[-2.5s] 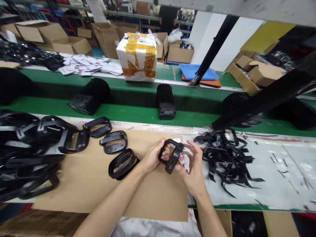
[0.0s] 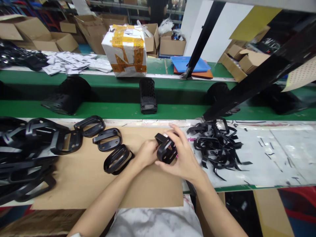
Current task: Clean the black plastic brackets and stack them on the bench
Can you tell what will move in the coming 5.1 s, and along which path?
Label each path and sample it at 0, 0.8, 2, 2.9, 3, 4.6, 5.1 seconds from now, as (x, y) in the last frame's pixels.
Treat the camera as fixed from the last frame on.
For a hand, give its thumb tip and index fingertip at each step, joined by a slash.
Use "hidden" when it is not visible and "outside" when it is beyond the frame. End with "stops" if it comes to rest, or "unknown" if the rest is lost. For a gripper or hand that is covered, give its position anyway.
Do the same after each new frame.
black plastic bracket with handle: (166, 149) (163, 140) (165, 140) (156, 143) (162, 140) (167, 142) (167, 141)
hammer wrapped in white and pink plastic: (176, 153) (180, 161) (174, 163) (175, 140) (176, 138) hidden (178, 163)
right hand: (160, 160)/(165, 131) (184, 170)/(177, 165) (182, 174)/(181, 161) (167, 159)/(169, 149) (168, 155)/(170, 154) unknown

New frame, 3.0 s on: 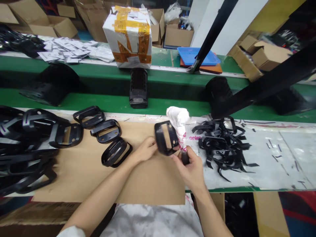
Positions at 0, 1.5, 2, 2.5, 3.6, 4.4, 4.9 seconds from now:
hammer wrapped in white and pink plastic: (182, 136) hidden (182, 162) (181, 162) (203, 158) (182, 148) (180, 143)
left hand: (164, 138)/(161, 146) (161, 137)/(159, 138) stops

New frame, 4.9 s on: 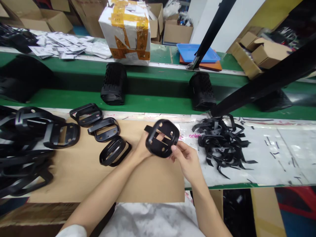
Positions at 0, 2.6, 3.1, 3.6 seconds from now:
black plastic bracket with handle: (86, 115) (86, 115) (83, 106) hidden
hammer wrapped in white and pink plastic: (180, 141) hidden (182, 144) (190, 146)
left hand: (165, 133)/(164, 138) outside (77, 101)/(76, 94) unknown

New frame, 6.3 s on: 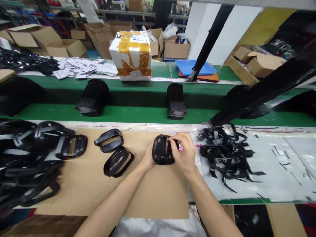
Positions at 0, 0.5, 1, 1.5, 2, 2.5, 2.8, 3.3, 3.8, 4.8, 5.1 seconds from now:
black plastic bracket with handle: (163, 149) (166, 146) (171, 149) (169, 152) (169, 153) (169, 152) (170, 152) (174, 160) (177, 162) (165, 154) (163, 148)
hammer wrapped in white and pink plastic: (181, 149) (181, 149) (181, 149) (181, 149) (181, 149) (181, 149) (181, 149) (181, 149) (181, 149) (183, 154) (183, 155)
left hand: (161, 140)/(163, 140) (163, 140)/(162, 137) (166, 140)/(169, 140) (168, 142)/(171, 144) (167, 144)/(170, 144) (167, 142)/(169, 144) (162, 138)/(165, 146) (166, 144)/(166, 153) (167, 146)/(167, 155) (159, 134)/(160, 143) unknown
right hand: (172, 139)/(170, 139) (158, 158)/(172, 129) (166, 159)/(176, 134) (163, 158)/(175, 137) (166, 160)/(176, 137) (165, 159)/(176, 137) (169, 161)/(176, 136) (175, 171)/(176, 141) (181, 176)/(177, 140) (160, 169)/(169, 136) (183, 166)/(185, 156)

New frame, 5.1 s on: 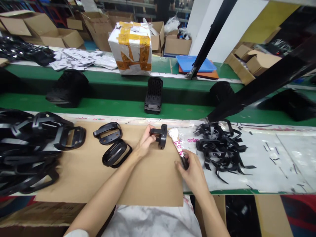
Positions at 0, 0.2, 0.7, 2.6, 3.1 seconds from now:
black plastic bracket with handle: (160, 141) (159, 139) (161, 135) hidden (171, 149)
hammer wrapped in white and pink plastic: (180, 149) (182, 148) (173, 159) (202, 143) (183, 140)
right hand: (180, 159)/(182, 150) (184, 158)/(184, 154) (176, 172)/(172, 164) (182, 164)/(190, 152) (174, 157)/(176, 161)

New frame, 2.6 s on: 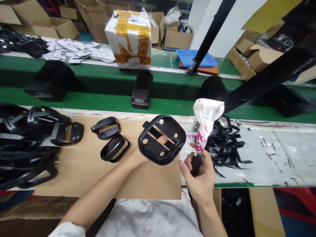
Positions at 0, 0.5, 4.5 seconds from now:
black plastic bracket with handle: hidden (171, 144) (160, 152)
hammer wrapped in white and pink plastic: (202, 138) (183, 135) (177, 141)
right hand: (181, 159)/(190, 147) (173, 153)/(176, 156) (170, 145)/(165, 135)

